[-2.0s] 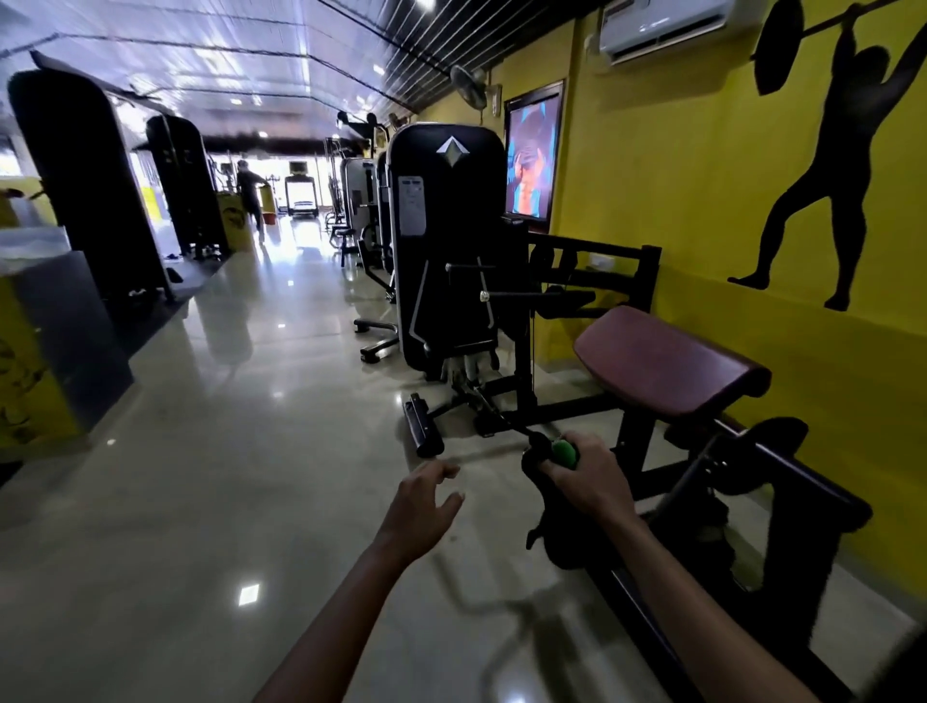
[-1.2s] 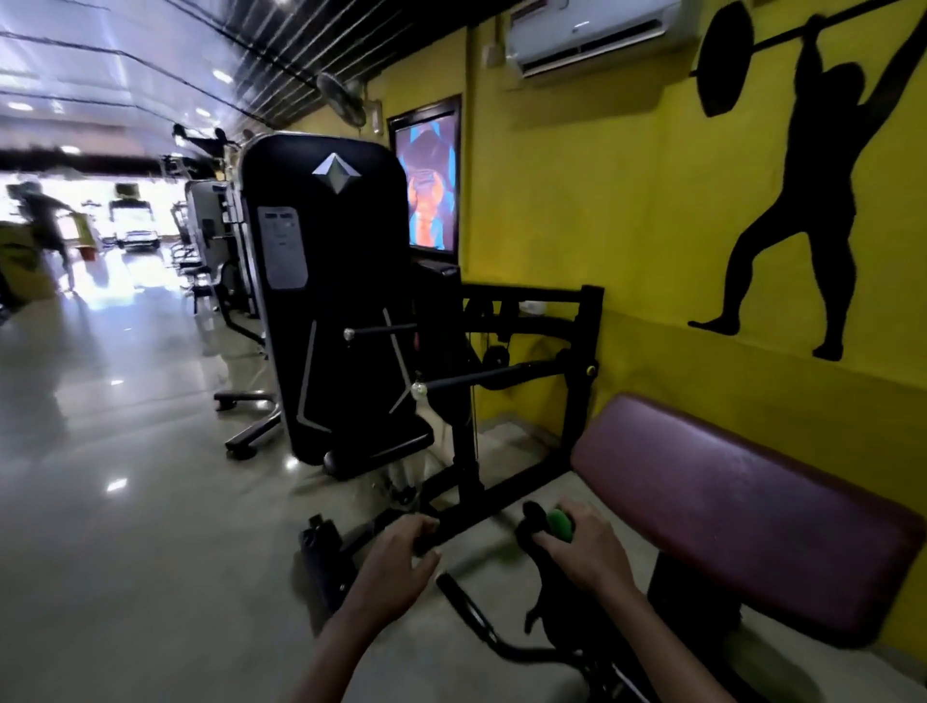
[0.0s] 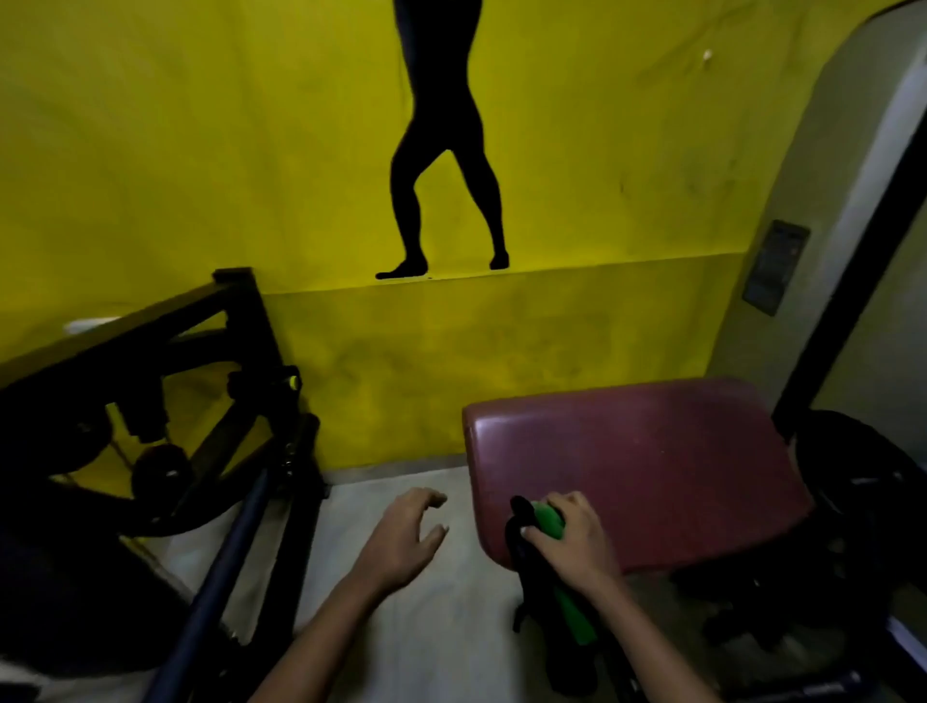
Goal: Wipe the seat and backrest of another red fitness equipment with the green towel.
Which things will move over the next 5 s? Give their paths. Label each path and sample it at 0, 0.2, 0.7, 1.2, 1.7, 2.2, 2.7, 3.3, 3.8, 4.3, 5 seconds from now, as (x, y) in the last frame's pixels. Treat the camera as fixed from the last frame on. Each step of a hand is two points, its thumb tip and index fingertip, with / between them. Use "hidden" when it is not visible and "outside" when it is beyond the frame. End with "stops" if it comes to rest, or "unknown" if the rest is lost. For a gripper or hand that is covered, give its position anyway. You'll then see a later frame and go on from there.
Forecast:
green and black towel: (556, 580) (565, 559) (547, 465) (526, 433) (519, 425) (555, 405) (555, 413) (660, 402) (687, 396) (749, 403) (720, 417)
left hand: (443, 516)/(442, 490) (455, 501)/(455, 477) (486, 449)/(482, 429) (477, 442)/(466, 423) (477, 442)/(465, 423) (481, 436)/(469, 412) (484, 434)/(470, 409) (507, 416)/(498, 404) stops
right hand: (522, 523)/(539, 507) (538, 508)/(557, 489) (525, 425)/(539, 409) (499, 464)/(494, 422) (497, 449)/(486, 415) (519, 410)/(527, 393) (529, 424)/(540, 402) (629, 386)/(643, 373) (658, 379)/(672, 369) (728, 384)/(745, 379) (689, 406)/(707, 387)

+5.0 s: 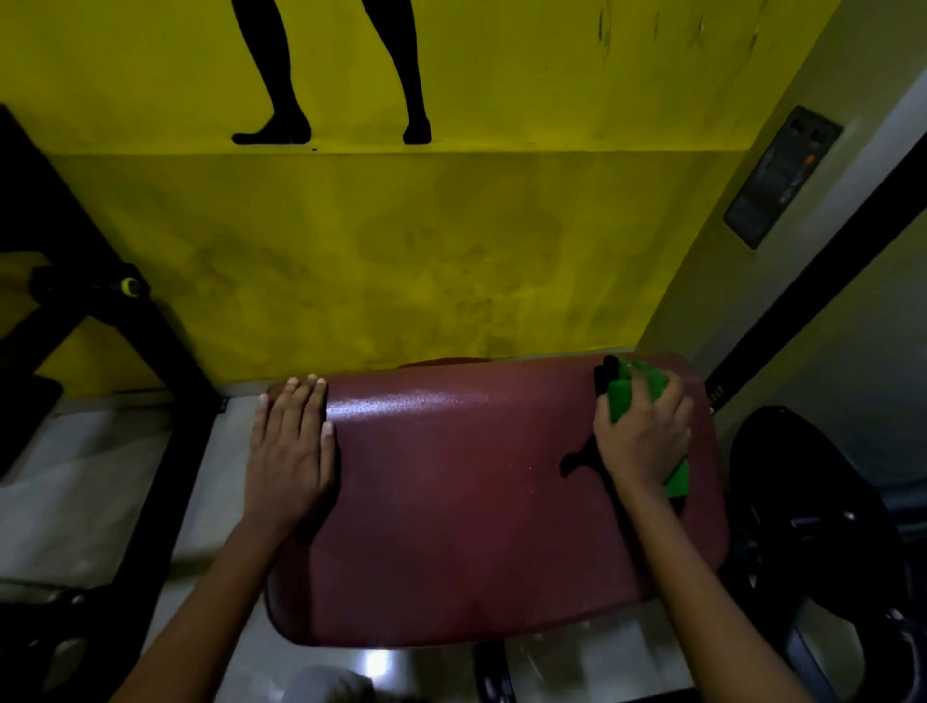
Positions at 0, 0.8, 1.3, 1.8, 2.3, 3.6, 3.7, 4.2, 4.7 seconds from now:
green and black towel: (643, 428) (669, 431) (584, 438) (492, 444) (420, 450) (292, 526) (294, 547) (344, 559) (345, 568)
left hand: (325, 422)/(316, 384) (329, 436)/(315, 392) (329, 435)/(319, 394) (319, 437)/(323, 388) (293, 413)/(322, 379) (319, 415)/(357, 390) (317, 414)/(354, 388) (369, 413)/(407, 394) (369, 423)/(410, 398)
right hand: (604, 404)/(636, 379) (638, 403)/(671, 387) (531, 421)/(562, 386) (446, 443)/(463, 389) (372, 479)/(374, 410) (254, 525)/(281, 458) (256, 563)/(282, 492) (316, 542)/(364, 497) (325, 547)/(367, 501)

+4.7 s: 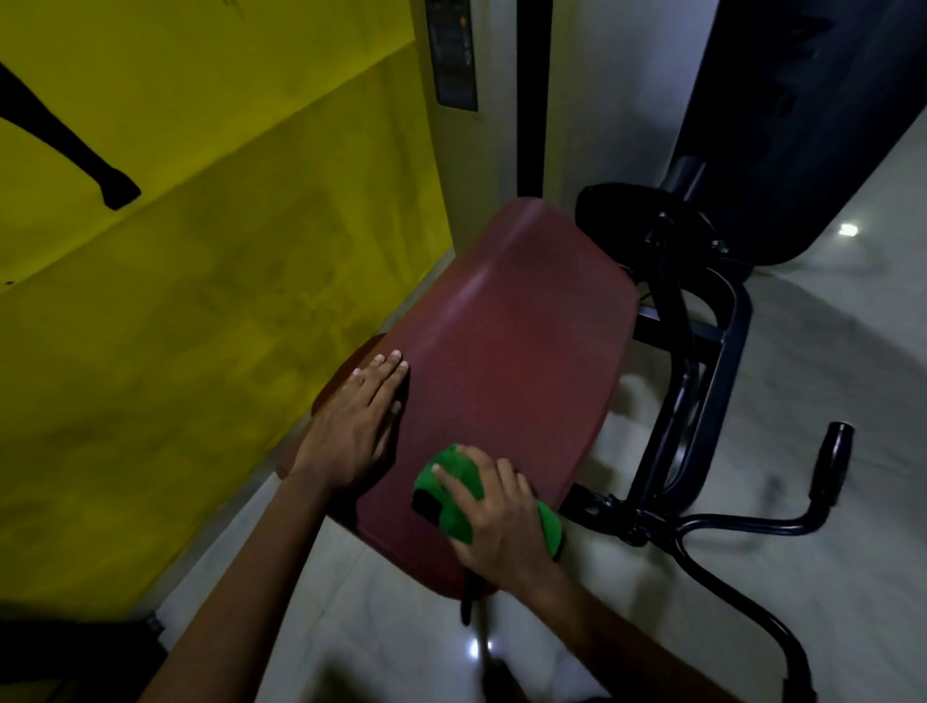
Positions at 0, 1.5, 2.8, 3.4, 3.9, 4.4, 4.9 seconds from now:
green and black towel: (481, 503) (545, 423) (517, 386) (552, 366) (591, 341) (588, 308) (598, 283)
left hand: (396, 402)/(399, 364) (398, 401)/(400, 364) (475, 333)/(476, 298) (479, 314)/(484, 289) (506, 289)/(509, 267) (514, 281)/(519, 257) (534, 249)/(533, 224)
right hand: (452, 511)/(448, 452) (518, 410)/(532, 376) (495, 378)/(501, 340) (531, 359)/(538, 323) (567, 332)/(571, 303) (572, 296)/(581, 265) (570, 282)/(575, 250)

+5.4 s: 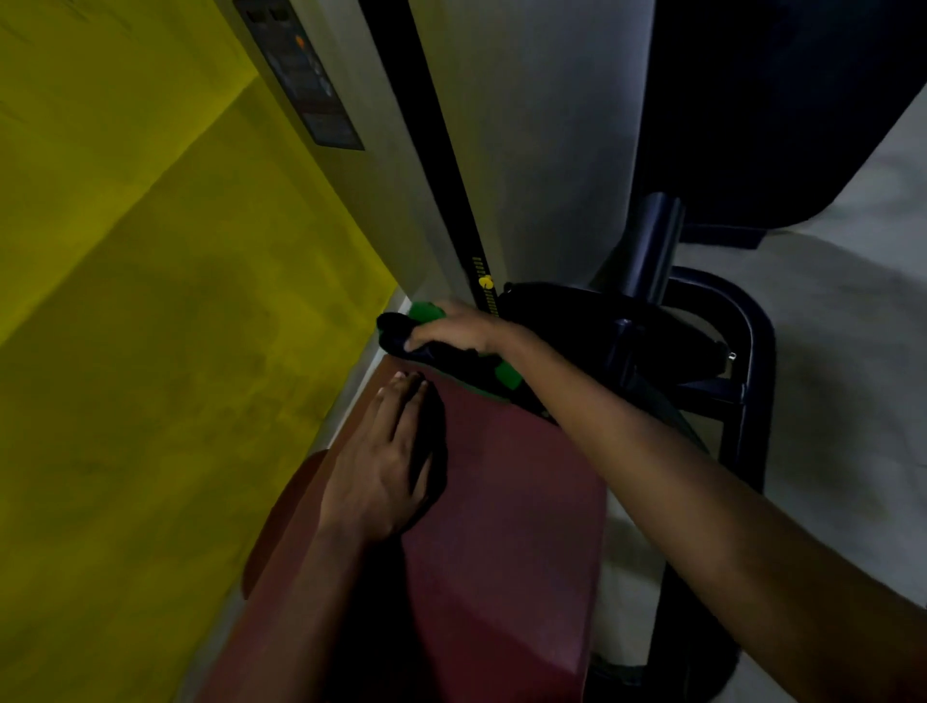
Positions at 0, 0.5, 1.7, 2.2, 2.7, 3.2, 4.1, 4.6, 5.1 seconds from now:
green and black towel: (452, 349) (460, 356) (623, 546) (626, 565) (607, 693) (621, 590) outside outside outside
left hand: (433, 433)/(418, 383) (433, 433)/(419, 382) (450, 444)/(431, 380) (484, 564)/(486, 493) (478, 646)/(488, 569) (506, 639)/(523, 561) outside/(529, 698) outside outside
right hand: (407, 352)/(415, 342) (423, 353)/(421, 349) (605, 492)/(602, 499) (603, 523)/(601, 525) (592, 623)/(593, 612) (599, 548)/(602, 540) outside outside outside

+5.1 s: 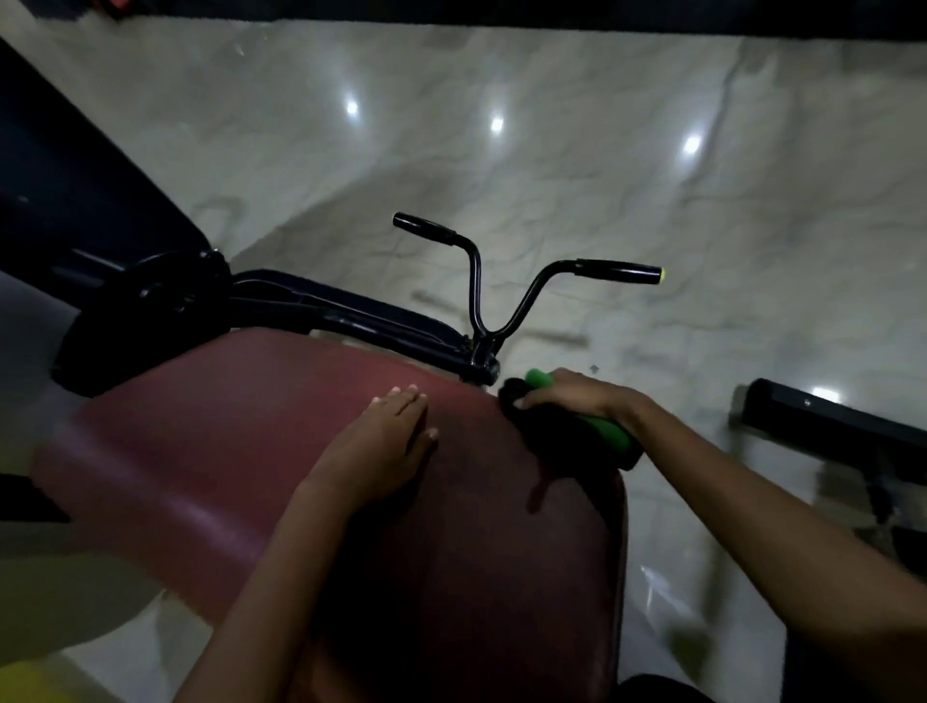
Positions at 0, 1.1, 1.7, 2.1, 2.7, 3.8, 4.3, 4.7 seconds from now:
green and black towel: (569, 422) (649, 524) (648, 601) (647, 598) outside outside outside outside
left hand: (435, 424)/(425, 380) (543, 510)/(540, 445) (553, 536)/(557, 473) (555, 539)/(558, 476) (537, 581)/(540, 528) outside/(399, 639) (322, 694)/(357, 615) (274, 668)/(299, 586)
right hand: (514, 405)/(526, 412) (617, 453)/(635, 457) (636, 525)/(637, 540) (633, 526)/(638, 532) (627, 615)/(626, 633) outside outside outside

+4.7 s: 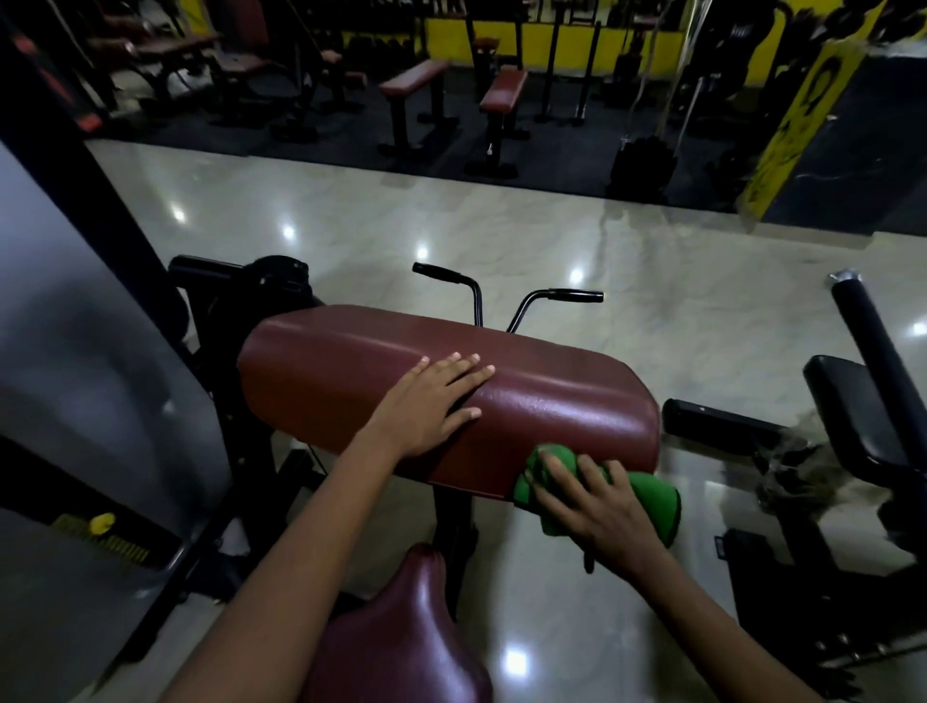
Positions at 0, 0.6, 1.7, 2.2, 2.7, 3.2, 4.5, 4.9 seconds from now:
green and black towel: (591, 497) (559, 434) (447, 473) (417, 452) (398, 418) (400, 398) (301, 385) (281, 388)
left hand: (478, 406)/(490, 358) (430, 407)/(450, 360) (374, 401)/(408, 366) (346, 387)/(389, 363) (326, 377)/(381, 365) (317, 361)/(363, 356) (317, 346)/(355, 348) (307, 340)/(344, 344)
right hand: (568, 511)/(543, 456) (524, 436)/(528, 389) (424, 465)/(434, 425) (400, 457)/(425, 406) (387, 394)/(422, 396) (384, 379)/(429, 373) (290, 373)/(325, 361) (265, 385)/(306, 365)

